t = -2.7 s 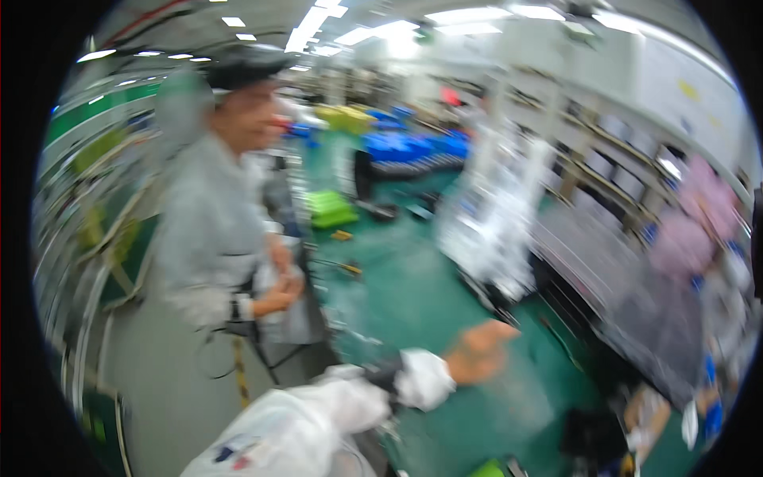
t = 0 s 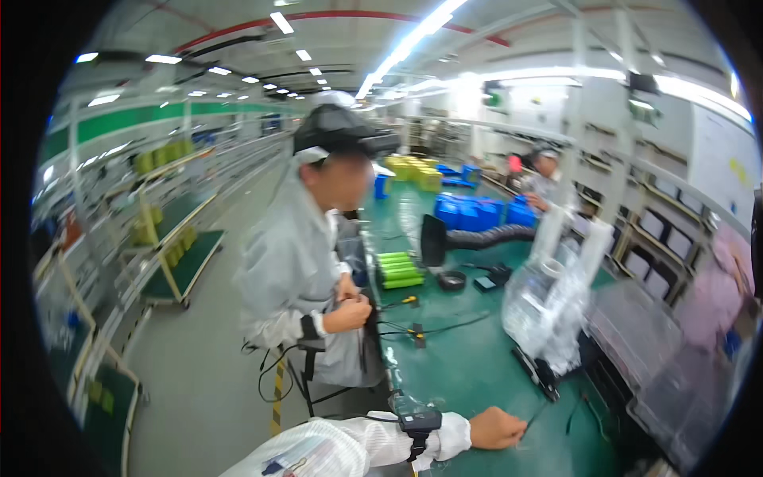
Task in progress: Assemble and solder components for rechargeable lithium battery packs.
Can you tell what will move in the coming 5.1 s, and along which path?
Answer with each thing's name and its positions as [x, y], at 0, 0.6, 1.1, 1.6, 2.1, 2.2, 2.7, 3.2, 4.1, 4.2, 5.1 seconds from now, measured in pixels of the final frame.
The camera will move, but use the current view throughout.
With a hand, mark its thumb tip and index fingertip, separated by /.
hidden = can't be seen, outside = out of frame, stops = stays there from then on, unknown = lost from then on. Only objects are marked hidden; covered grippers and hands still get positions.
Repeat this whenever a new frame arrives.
stack of clear and black plastic trays: [680, 403] [680, 403] [680, 403] [680, 403] [680, 403] [680, 403] [680, 403] [680, 403] [698, 388] [700, 393] [694, 376]
left hand: [518, 436]/[512, 429] [516, 433]/[528, 424] [545, 424]/[556, 400] [546, 416]/[553, 400] [557, 428]/[562, 421] [555, 425]/[560, 419] [555, 427]/[556, 426] [556, 426]/[557, 425] [542, 422]/[542, 420] stops

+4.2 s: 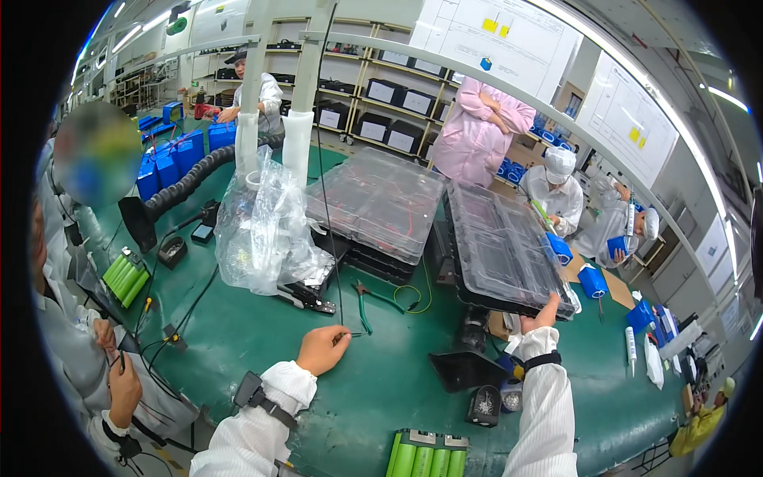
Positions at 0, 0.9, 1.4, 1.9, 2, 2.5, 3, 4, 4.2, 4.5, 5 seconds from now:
stack of clear and black plastic trays: [503, 250] [485, 251] [433, 265] stops
clear plastic tray lid: [376, 199] [376, 199] [376, 199] [376, 199] [376, 199] [372, 198] [372, 192] [484, 208] [486, 237] [481, 242] [484, 245]
right hand: [553, 290]/[541, 292] [533, 292]/[515, 302] [525, 309]/[518, 319] [485, 278]/[489, 256] [465, 265]/[469, 246] [415, 251]/[407, 225] [412, 223]/[412, 207] [546, 261]/[550, 253] [552, 303]/[557, 295] [540, 310]/[546, 299] [537, 309]/[545, 302]

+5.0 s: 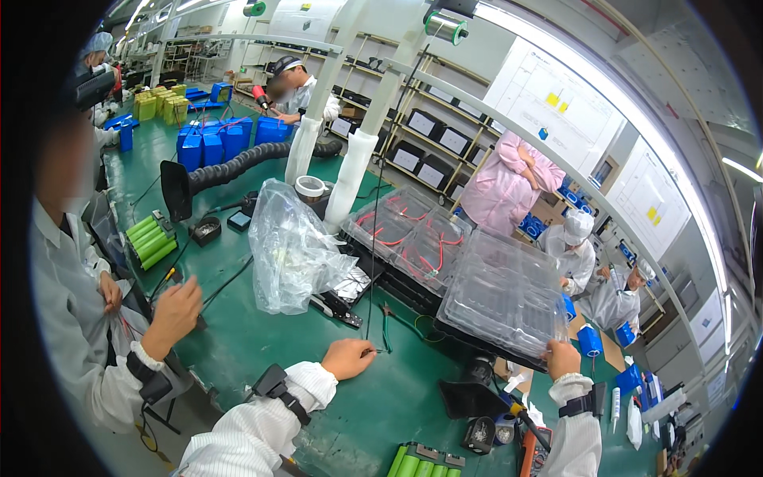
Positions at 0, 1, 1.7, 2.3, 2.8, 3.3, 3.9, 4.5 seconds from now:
small circuit board with red and black wires: hidden hidden hidden [441, 264] [454, 251] [385, 353] [372, 373] [370, 363]
gray adhesive insulating strip: hidden hidden hidden hidden hidden hidden [362, 293] [366, 278]
left hand: [374, 355]/[371, 351] [372, 357]/[369, 354] [376, 358]/[374, 354] [382, 361]/[381, 359] [383, 358]/[382, 356] [391, 350]/[406, 353] [386, 370]/[387, 375] [381, 361]/[385, 364]
right hand: [542, 356]/[550, 351] [519, 350]/[536, 322] [462, 320]/[462, 305] [441, 278]/[448, 271] [456, 254]/[462, 250] [401, 361]/[402, 358] [366, 306]/[365, 301] [368, 284]/[367, 278]

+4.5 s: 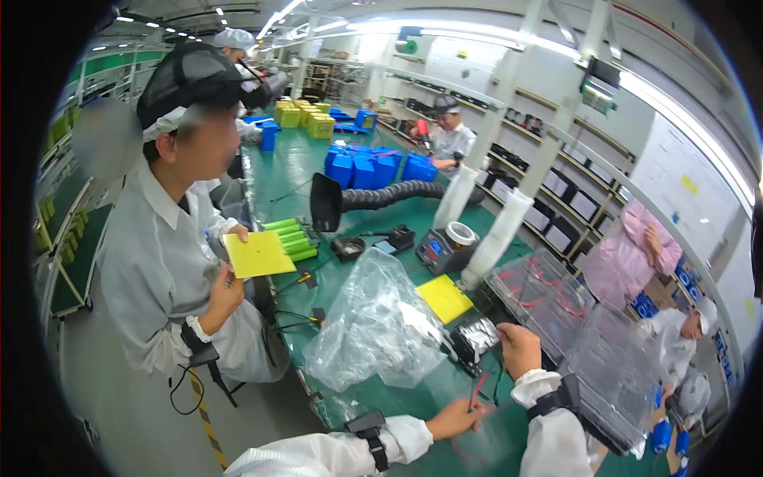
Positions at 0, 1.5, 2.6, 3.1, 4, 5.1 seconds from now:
small circuit board with red and black wires: [472, 407] [473, 402] [555, 467] [573, 464] [573, 457] [577, 459]
gray adhesive insulating strip: [497, 328] outside [585, 474] hidden hidden hidden
left hand: [484, 408]/[485, 411] [490, 388]/[495, 387] outside/[579, 473] outside/[591, 476] [593, 467]/[595, 459] [597, 470]/[595, 461]
right hand: [497, 334]/[498, 328] outside/[595, 472] outside/[593, 472] outside/[603, 469] outside/[580, 472] outside/[584, 471]

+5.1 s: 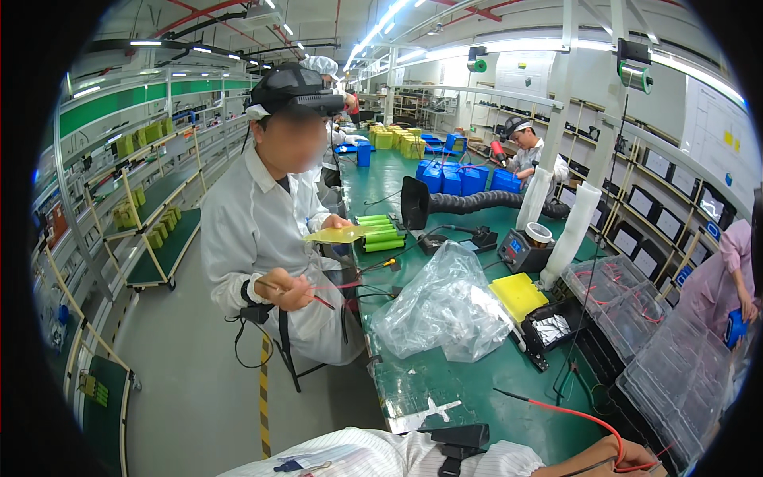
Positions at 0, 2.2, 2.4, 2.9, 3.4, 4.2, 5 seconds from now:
small circuit board with red and black wires: [628, 461] [600, 460] [603, 446] [600, 471] [599, 473] [605, 456] [602, 452]
gray adhesive insulating strip: hidden [620, 475] [625, 456] outside outside [620, 470] [618, 469]
left hand: [647, 476]/[647, 469] [630, 467]/[632, 462] [629, 457]/[632, 451] outside outside [625, 468]/[630, 458] [629, 463]/[628, 455]

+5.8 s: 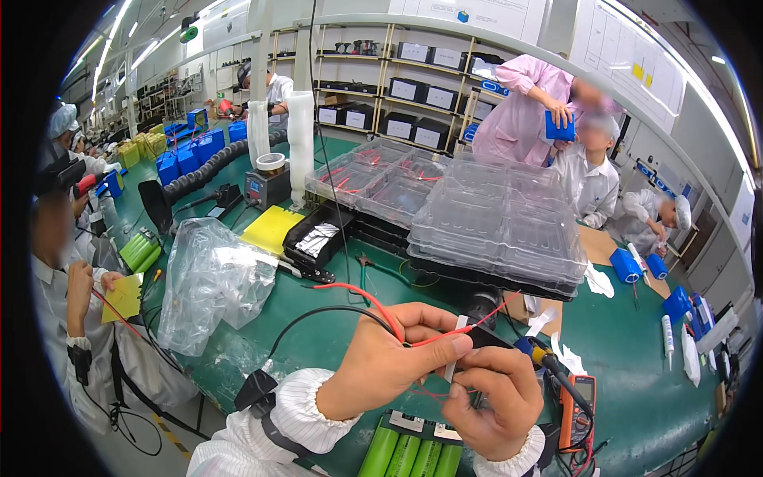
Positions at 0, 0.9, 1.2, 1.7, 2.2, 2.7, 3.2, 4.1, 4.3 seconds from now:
small circuit board with red and black wires: [414, 345] [417, 337] [419, 334] [398, 313] [317, 299] [351, 313] [357, 295] [368, 277] [386, 281]
gray adhesive insulating strip: [455, 347] [458, 349] [469, 336] [407, 302] [330, 255] [397, 291] [404, 275] [412, 252] [432, 250]
white backing paper strip: hidden hidden hidden [558, 341] [663, 404] [568, 342] hidden hidden hidden
left hand: [464, 342]/[459, 329] [461, 335]/[458, 326] [463, 329]/[462, 322] [432, 310]/[434, 299] [303, 235]/[324, 223] [378, 279]/[382, 260] [394, 261]/[409, 255] [402, 254]/[411, 243] [415, 261]/[428, 252]
right hand: [456, 386]/[466, 380] [474, 370]/[483, 357] [465, 372]/[472, 357] [545, 365]/[548, 361] [658, 425]/[660, 425] [573, 348]/[573, 341] [567, 321]/[573, 316] [423, 286]/[417, 269] [443, 279]/[439, 267]

